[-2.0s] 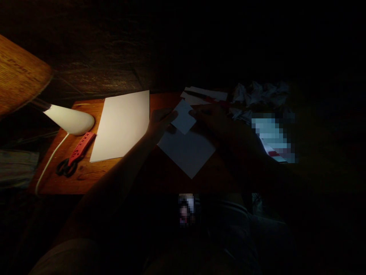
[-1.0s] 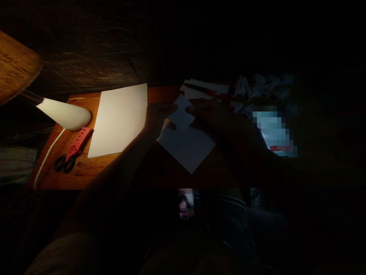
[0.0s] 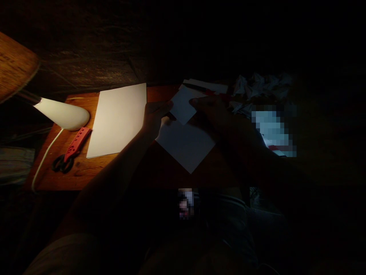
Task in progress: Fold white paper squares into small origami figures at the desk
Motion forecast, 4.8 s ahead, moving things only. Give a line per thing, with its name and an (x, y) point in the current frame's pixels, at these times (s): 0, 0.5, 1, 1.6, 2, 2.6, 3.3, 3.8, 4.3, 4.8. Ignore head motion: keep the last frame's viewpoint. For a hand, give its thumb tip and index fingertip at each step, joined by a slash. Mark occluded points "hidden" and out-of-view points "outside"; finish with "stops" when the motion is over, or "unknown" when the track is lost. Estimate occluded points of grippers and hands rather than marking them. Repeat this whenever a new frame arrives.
small folded white paper: (183, 106) (178, 108) (177, 104) (177, 103) (176, 103) (178, 101) (186, 115) (189, 125) stops
left hand: (174, 100)/(169, 115) (183, 111)/(175, 112) (179, 107)/(169, 110) (170, 96)/(163, 106) (165, 94)/(157, 106) (166, 93)/(160, 104) (181, 111)/(173, 114) unknown
right hand: (188, 98)/(194, 112) (182, 104)/(191, 115) (184, 101)/(195, 112) (185, 104)/(196, 113) (182, 107)/(197, 115) (187, 102)/(196, 107) (189, 101)/(198, 109) (185, 110)/(195, 114) (183, 111)/(192, 115) (184, 114)/(189, 118)

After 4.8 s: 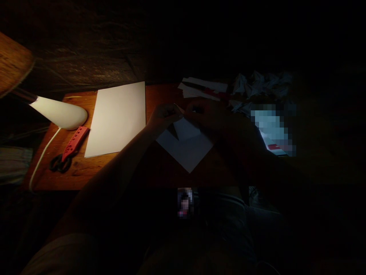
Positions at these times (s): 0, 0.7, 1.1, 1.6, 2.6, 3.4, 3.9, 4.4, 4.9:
small folded white paper: (185, 125) (184, 121) (183, 118) (184, 116) (182, 116) (182, 106) (177, 102) stops
left hand: (184, 117)/(178, 119) (179, 108)/(171, 113) (174, 100)/(166, 108) (174, 99)/(167, 108) (171, 99)/(165, 105) (183, 112)/(177, 110) (181, 109)/(174, 108) (184, 114)/(176, 107) (182, 114)/(176, 108)
right hand: (183, 113)/(188, 117) (183, 106)/(193, 112) (185, 100)/(196, 108) (187, 98)/(197, 107) (185, 98)/(196, 107) (182, 107)/(195, 111) (178, 112)/(190, 114) (179, 114)/(192, 117) (179, 107)/(197, 113)

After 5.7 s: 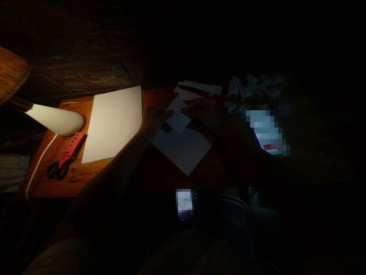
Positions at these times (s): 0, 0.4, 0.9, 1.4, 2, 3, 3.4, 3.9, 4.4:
left hand: (174, 111)/(168, 116) (168, 102)/(161, 112) (170, 106)/(161, 113) (167, 102)/(164, 105) (170, 111)/(171, 103) (177, 112)/(171, 104) (183, 131)/(177, 103) (174, 116)/(173, 104) (151, 97)/(160, 110)
right hand: (178, 108)/(192, 115) (180, 107)/(191, 114) (179, 107)/(191, 114) (180, 103)/(194, 111) (180, 100)/(195, 109) (177, 106)/(193, 113) (178, 101)/(195, 109) (181, 96)/(192, 113) (177, 116)/(183, 115)

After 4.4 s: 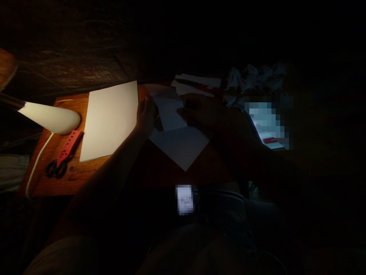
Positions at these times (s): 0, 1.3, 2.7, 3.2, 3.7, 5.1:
small folded white paper: (169, 108) (174, 107) (167, 117) (166, 116) (164, 115) (170, 106)
left hand: (146, 92)/(157, 106) (171, 106)/(166, 103) (159, 97)/(159, 103) (148, 89)/(156, 102) (144, 86)/(155, 99) (154, 93)/(161, 103)
right hand: (175, 110)/(181, 110) (178, 105)/(182, 107) (168, 112)/(158, 101) (168, 111)/(164, 104) (175, 111)/(162, 108) (182, 107)/(178, 106)

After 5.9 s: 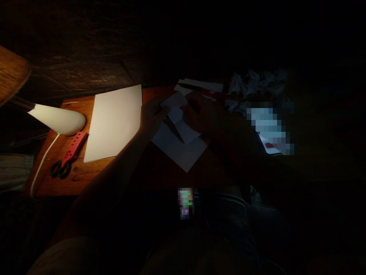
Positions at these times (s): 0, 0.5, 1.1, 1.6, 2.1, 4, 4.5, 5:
small folded white paper: (180, 116) (180, 113) (179, 112) (180, 117) (176, 120) (175, 115) (176, 122) (178, 123)
left hand: (172, 106)/(167, 108) (167, 104)/(165, 102) (164, 102)/(162, 104) (166, 104)/(166, 105) (160, 101)/(162, 102) (158, 93)/(163, 104) (179, 113)/(172, 111) (179, 112)/(173, 118)
right hand: (182, 107)/(182, 105) (184, 107)/(181, 105) (184, 104)/(183, 106) (186, 109)/(187, 108) (183, 111)/(176, 110) (179, 113)/(176, 113) (176, 115)/(181, 109) (179, 112)/(182, 110)

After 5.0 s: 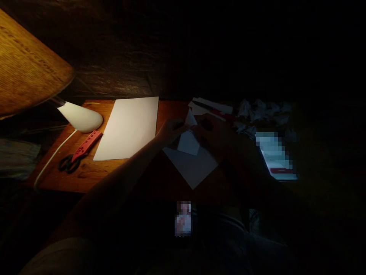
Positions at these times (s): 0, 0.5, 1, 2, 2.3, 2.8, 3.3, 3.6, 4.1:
small folded white paper: (189, 136) (189, 140) (191, 145) (190, 147) (190, 148) (189, 148) (189, 137) (189, 137) (187, 132)
left hand: (192, 126)/(184, 131) (192, 131)/(185, 135) (195, 135)/(183, 139) (195, 138)/(183, 141) (194, 138)/(185, 142) (194, 139)/(186, 142) (191, 127)/(182, 134) (191, 127)/(181, 134) (186, 124)/(178, 132)
right hand: (192, 126)/(195, 125) (193, 124)/(194, 127) (196, 124)/(198, 129) (198, 122)/(202, 130) (199, 122)/(203, 130) (201, 119)/(202, 127) (191, 123)/(199, 133) (190, 124)/(199, 133) (191, 125)/(196, 135)

